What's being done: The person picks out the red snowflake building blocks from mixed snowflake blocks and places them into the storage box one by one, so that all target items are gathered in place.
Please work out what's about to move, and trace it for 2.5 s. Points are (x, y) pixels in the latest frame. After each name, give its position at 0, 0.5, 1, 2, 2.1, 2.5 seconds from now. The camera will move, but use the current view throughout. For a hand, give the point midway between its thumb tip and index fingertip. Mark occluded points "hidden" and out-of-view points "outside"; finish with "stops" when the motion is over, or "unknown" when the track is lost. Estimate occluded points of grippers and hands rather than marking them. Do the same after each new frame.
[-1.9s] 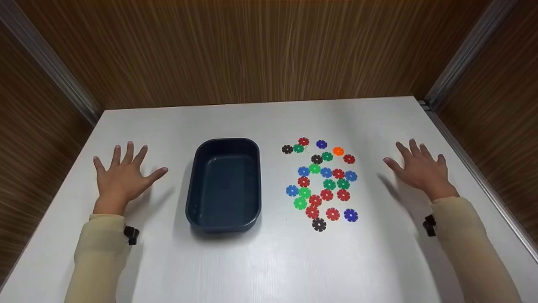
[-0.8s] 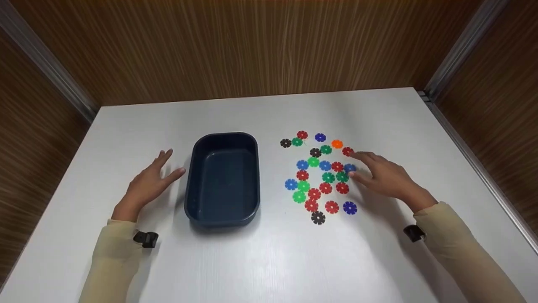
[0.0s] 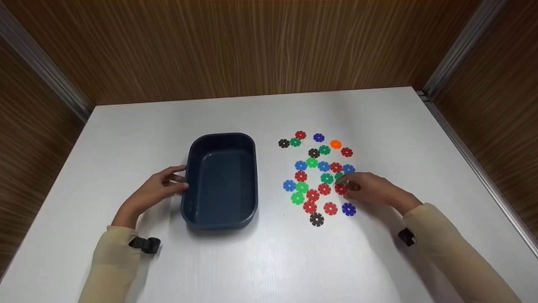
red snowflake block: (340, 189) (342, 190) (344, 189) (343, 185) (340, 183) (319, 176)
right hand: (345, 189) (347, 189) (348, 188) (346, 184) (343, 181) (323, 172)

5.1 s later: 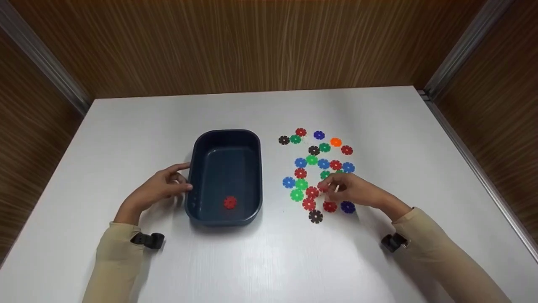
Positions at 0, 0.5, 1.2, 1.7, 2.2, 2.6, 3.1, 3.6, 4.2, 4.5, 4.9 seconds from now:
red snowflake block: (330, 206) (330, 206) (330, 206) (329, 205) (331, 201) (328, 196) (317, 179) (280, 173) (247, 179) (242, 184) (245, 203)
right hand: (326, 192) (334, 201) (333, 205) (334, 205) (335, 201) (331, 193) (321, 178) (283, 170) (252, 176) (248, 180) (251, 184)

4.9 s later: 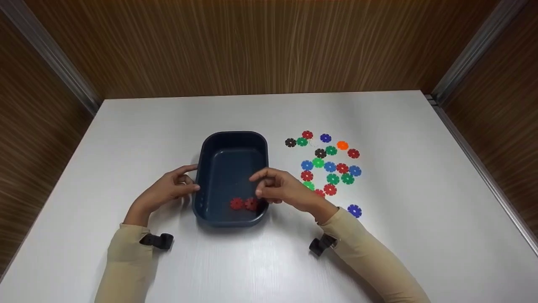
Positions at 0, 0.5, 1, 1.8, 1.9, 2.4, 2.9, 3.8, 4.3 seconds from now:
red snowflake block: (315, 207) (315, 207) (315, 207) (315, 207) (315, 207) (314, 207) (316, 208) (316, 207) (311, 194)
right hand: (259, 185) (283, 187) (314, 191) (322, 203) (322, 204) (320, 205) (322, 207) (319, 205) (313, 191)

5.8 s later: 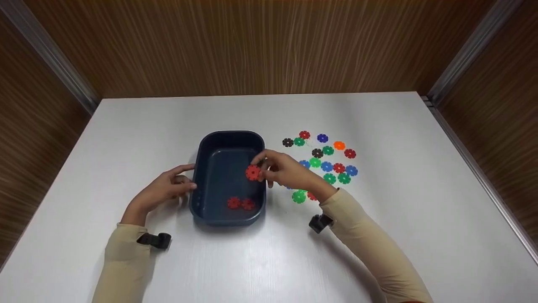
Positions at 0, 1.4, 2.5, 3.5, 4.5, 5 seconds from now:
red snowflake block: (253, 173) (243, 194) stops
right hand: (261, 168) (275, 170) (317, 188) (317, 193) stops

